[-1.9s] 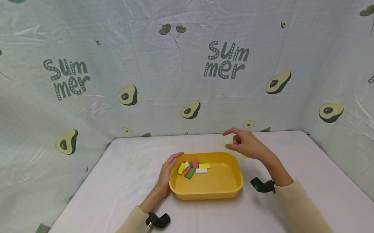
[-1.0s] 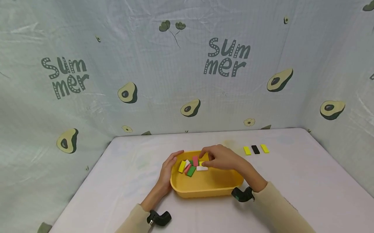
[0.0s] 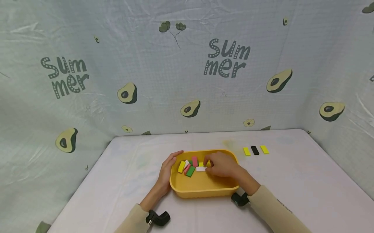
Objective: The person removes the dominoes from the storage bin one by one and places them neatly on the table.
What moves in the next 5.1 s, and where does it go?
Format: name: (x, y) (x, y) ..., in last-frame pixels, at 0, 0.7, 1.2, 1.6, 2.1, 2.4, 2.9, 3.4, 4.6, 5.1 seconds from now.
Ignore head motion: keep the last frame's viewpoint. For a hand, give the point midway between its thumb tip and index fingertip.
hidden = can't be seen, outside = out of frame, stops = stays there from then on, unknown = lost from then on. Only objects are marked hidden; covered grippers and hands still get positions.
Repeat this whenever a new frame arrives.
white domino: (201, 169) (199, 175) (200, 177) (201, 177) (201, 178) (201, 175) (205, 167) (218, 155) (264, 137) (272, 141)
right hand: (203, 169) (203, 177) (198, 178) (199, 178) (199, 179) (199, 176) (203, 169) (215, 157) (260, 139) (268, 142)

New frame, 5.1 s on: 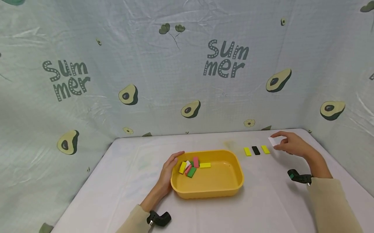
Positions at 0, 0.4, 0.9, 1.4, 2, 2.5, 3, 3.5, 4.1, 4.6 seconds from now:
right hand: (269, 143) (272, 146) (272, 148) (272, 148) (272, 148) (270, 146) (263, 140) (247, 135) (213, 146) (192, 165)

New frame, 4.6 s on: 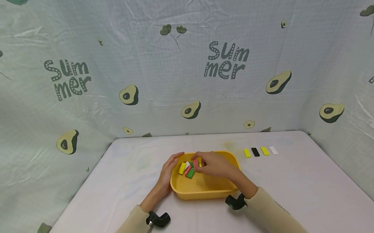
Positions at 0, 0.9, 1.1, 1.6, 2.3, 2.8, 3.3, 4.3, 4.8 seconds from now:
green domino: (191, 173) (196, 175) (197, 175) (198, 175) (198, 176) (199, 173) (205, 164) (228, 145) (246, 139)
right hand: (191, 165) (194, 175) (194, 176) (195, 176) (195, 177) (195, 175) (202, 164) (225, 148) (242, 141)

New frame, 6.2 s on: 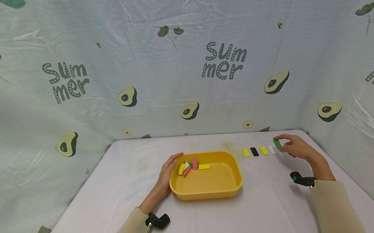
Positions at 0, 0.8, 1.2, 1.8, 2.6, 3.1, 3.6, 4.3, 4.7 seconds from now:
right hand: (274, 144) (278, 149) (277, 149) (278, 150) (258, 138) (234, 143) (194, 162) (187, 175) (189, 176)

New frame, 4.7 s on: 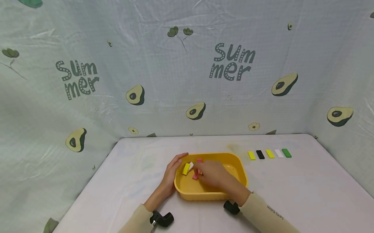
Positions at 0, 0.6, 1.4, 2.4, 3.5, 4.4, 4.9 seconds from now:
pink domino: (196, 176) (197, 177) (198, 177) (198, 170) (217, 154) (254, 154) (260, 161)
right hand: (194, 176) (194, 176) (195, 177) (196, 170) (215, 155) (250, 155) (255, 162)

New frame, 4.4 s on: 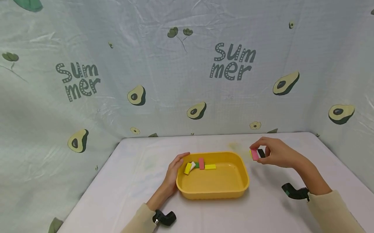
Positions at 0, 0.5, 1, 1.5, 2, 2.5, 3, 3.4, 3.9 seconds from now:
pink domino: (255, 155) (261, 162) (260, 168) stops
right hand: (250, 155) (257, 162) (256, 168) (255, 169) (255, 169) (255, 169) (255, 168) (253, 160) (238, 155)

